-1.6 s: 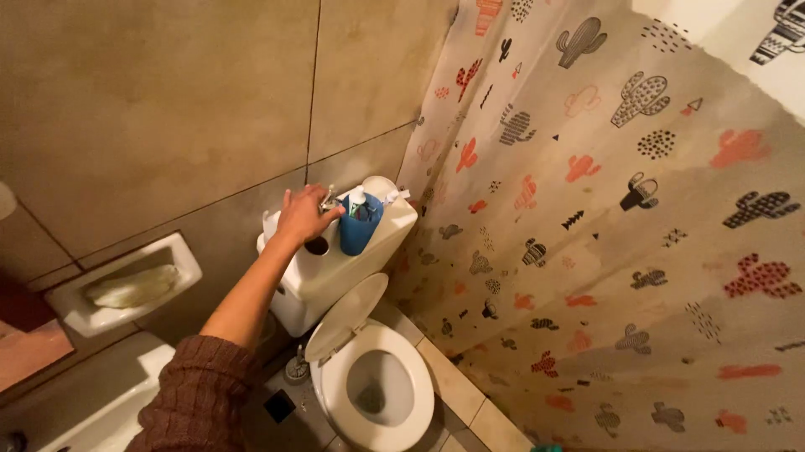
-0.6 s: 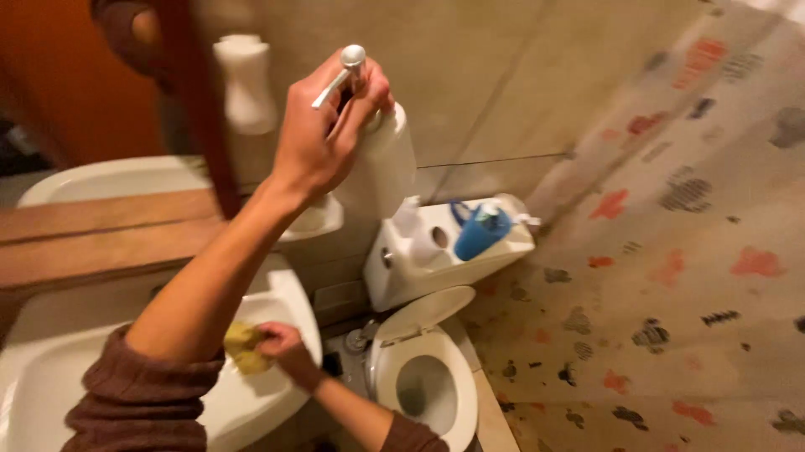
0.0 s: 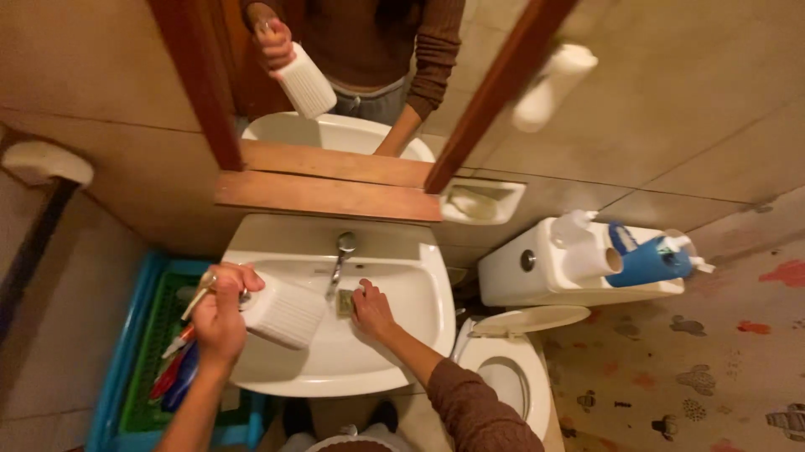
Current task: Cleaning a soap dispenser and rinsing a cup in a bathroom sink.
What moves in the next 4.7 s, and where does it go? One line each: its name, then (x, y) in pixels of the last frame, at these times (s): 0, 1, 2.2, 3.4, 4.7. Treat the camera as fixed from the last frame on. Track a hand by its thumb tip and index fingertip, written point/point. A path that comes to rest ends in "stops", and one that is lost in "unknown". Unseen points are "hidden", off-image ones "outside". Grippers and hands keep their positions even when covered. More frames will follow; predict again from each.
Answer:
white soap dispenser with metal pump: (279, 311) (294, 296) (300, 318) (311, 343) (305, 329)
yellow-green sponge: (347, 303) (314, 290) hidden (295, 310) (336, 333)
left hand: (225, 278)/(241, 288) (281, 287)/(286, 296) (260, 291)/(261, 314) (321, 330)/(297, 298) (294, 317)/(306, 295)
right hand: (356, 311)/(357, 295) (314, 285)/(316, 288) (331, 306)/(320, 313) (291, 318)/(295, 303) (333, 319)/(336, 329)

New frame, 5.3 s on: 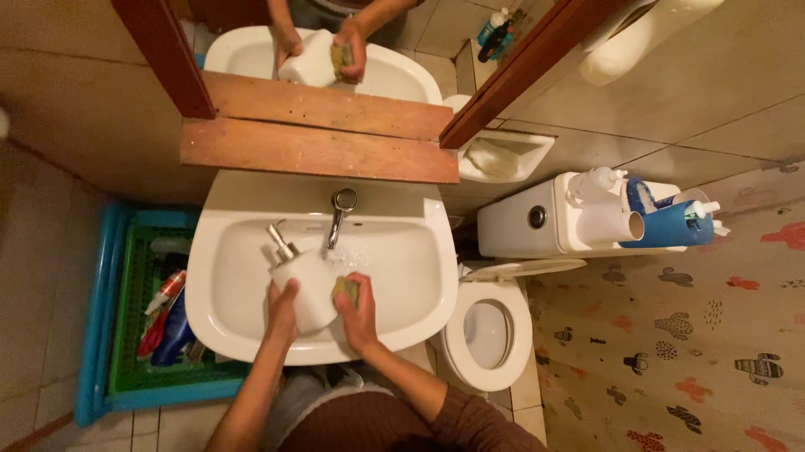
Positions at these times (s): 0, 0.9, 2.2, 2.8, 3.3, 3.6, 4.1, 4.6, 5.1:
white soap dispenser with metal pump: (307, 290) (311, 299) (321, 277) (311, 284) (322, 304) (327, 308) (317, 284) (320, 296) (318, 299)
yellow-green sponge: (345, 291) hidden (323, 285) (318, 299) (319, 282) (319, 272) (359, 293) (356, 280) (352, 278)
left hand: (288, 285)/(298, 261) (283, 279)/(306, 261) (308, 297)/(313, 316) (359, 335)/(335, 339) (366, 367)/(341, 361) (367, 376)/(341, 368) (366, 342)/(338, 344) (355, 334)/(331, 344) (289, 294)/(296, 317)
right hand: (342, 291)/(349, 278) (311, 279)/(316, 272) (330, 286)/(331, 277) (326, 277)/(331, 281) (314, 284)/(319, 285) (304, 288)/(316, 286) (340, 279)/(355, 289) (341, 276)/(351, 286) (338, 279)/(340, 285)

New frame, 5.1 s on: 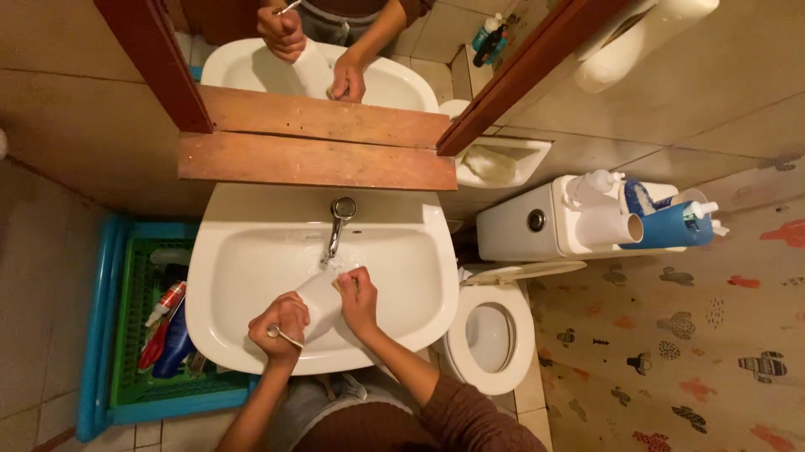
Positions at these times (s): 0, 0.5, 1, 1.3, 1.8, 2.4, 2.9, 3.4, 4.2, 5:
white soap dispenser with metal pump: (317, 304) (310, 284) (299, 288) (313, 276) (317, 266) (320, 267) (317, 270) (318, 275) (315, 266) (323, 266)
yellow-green sponge: (351, 281) (315, 303) (362, 257) (377, 262) stops
left hand: (287, 300)/(295, 322) (269, 286)/(289, 309) (232, 265)/(253, 279) (248, 250)/(268, 260) (249, 248)/(269, 257) (251, 248)/(270, 259) (273, 241)/(278, 248) (287, 260)/(281, 257) (263, 261)/(264, 255) (275, 262)/(277, 253)
right hand: (337, 282)/(339, 288) (305, 294)/(309, 294) (349, 235)/(366, 222) (321, 200)/(340, 201) (348, 238)/(348, 229) (344, 236)/(333, 239) (333, 250)/(321, 248) (331, 250)/(316, 260) (338, 230)/(320, 254) (345, 240)/(327, 260)

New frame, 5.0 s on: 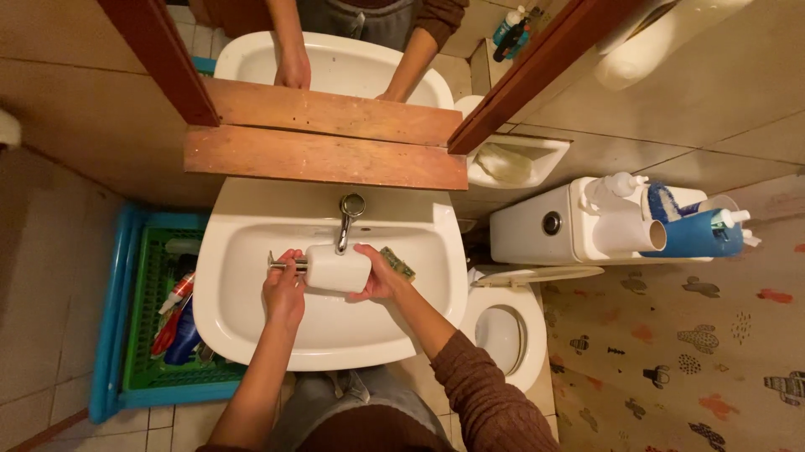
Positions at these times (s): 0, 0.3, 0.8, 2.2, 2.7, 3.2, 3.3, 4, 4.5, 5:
white soap dispenser with metal pump: (336, 267) (336, 269) (329, 278) (356, 295) (372, 293) (377, 295) (381, 297) (371, 297) (367, 301) (383, 310)
left hand: (290, 262)/(291, 253) (291, 260)/(293, 257) (292, 263)/(294, 261) (325, 261)/(328, 254) (331, 255)/(340, 253) (330, 253)/(331, 265) (331, 252)/(329, 276) (334, 262)/(340, 263) (326, 256)/(334, 266) (339, 285)/(346, 277)
right hand: (359, 243)/(340, 262) (365, 243)/(338, 273) (346, 253)/(329, 279) (358, 281)/(356, 282) (375, 294)/(368, 272) (382, 291)/(371, 273) (384, 295)/(372, 274) (377, 287)/(364, 278) (373, 294)/(354, 286) (394, 284)/(359, 298)

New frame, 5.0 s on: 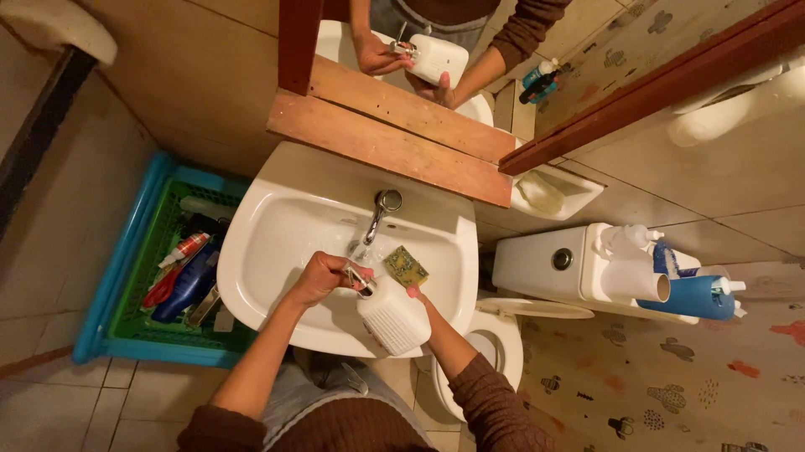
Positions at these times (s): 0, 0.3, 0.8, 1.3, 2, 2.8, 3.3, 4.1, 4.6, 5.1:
white soap dispenser with metal pump: (391, 314) (398, 305) (377, 295) (377, 282) (354, 299) (355, 287) (359, 287) (359, 284) (355, 284) (351, 287)
yellow-green sponge: (405, 266) (405, 266) (405, 266) (405, 266) (405, 266) (391, 272) (383, 275) (384, 281) (373, 285) (358, 271)
left hand: (354, 281)/(363, 274) (347, 265)/(359, 251) (362, 288)/(357, 275) (367, 273)/(368, 255) (367, 294)/(361, 285) (375, 285)/(366, 274) (371, 273)/(360, 255) (371, 282)/(361, 262) (368, 302)/(365, 263) (364, 287)/(364, 271)
right hand: (407, 291)/(368, 297) (415, 292)/(378, 283) (376, 319)/(378, 267) (367, 307)/(389, 264) (348, 324)/(358, 274) (392, 282)/(390, 260) (373, 283)/(369, 267) (384, 297)/(377, 281) (372, 285)/(371, 267) (354, 293)/(350, 273)

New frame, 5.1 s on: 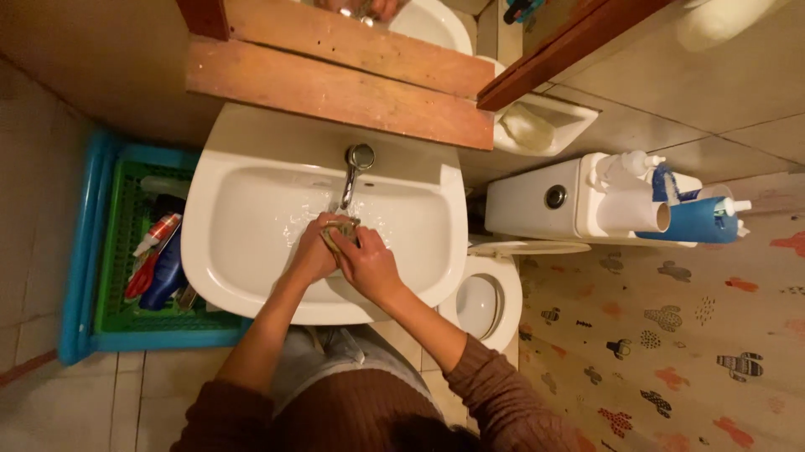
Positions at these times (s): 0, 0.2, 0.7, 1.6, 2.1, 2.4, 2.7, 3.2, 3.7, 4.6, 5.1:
yellow-green sponge: (340, 234) (355, 244) (351, 239) (375, 241) (353, 251) (353, 246) (368, 244) (334, 225) (356, 226) (370, 240) (391, 231)
left hand: (354, 247)/(351, 230) (356, 258)/(354, 225) (352, 258)/(351, 224) (355, 264)/(353, 223) (348, 250)/(349, 223) (352, 251)/(353, 226) (354, 267)/(353, 228) (348, 274)/(356, 226) (353, 274)/(360, 215) (353, 265)/(336, 226) (346, 254)/(317, 215)
right hand: (342, 255)/(334, 235) (361, 255)/(353, 236) (351, 255)/(343, 236) (373, 241)/(370, 223) (352, 254)/(355, 234) (349, 264)/(342, 245) (374, 256)/(364, 240) (354, 230)/(333, 231) (377, 239)/(351, 239) (361, 256)/(360, 245) (339, 288)/(348, 228)

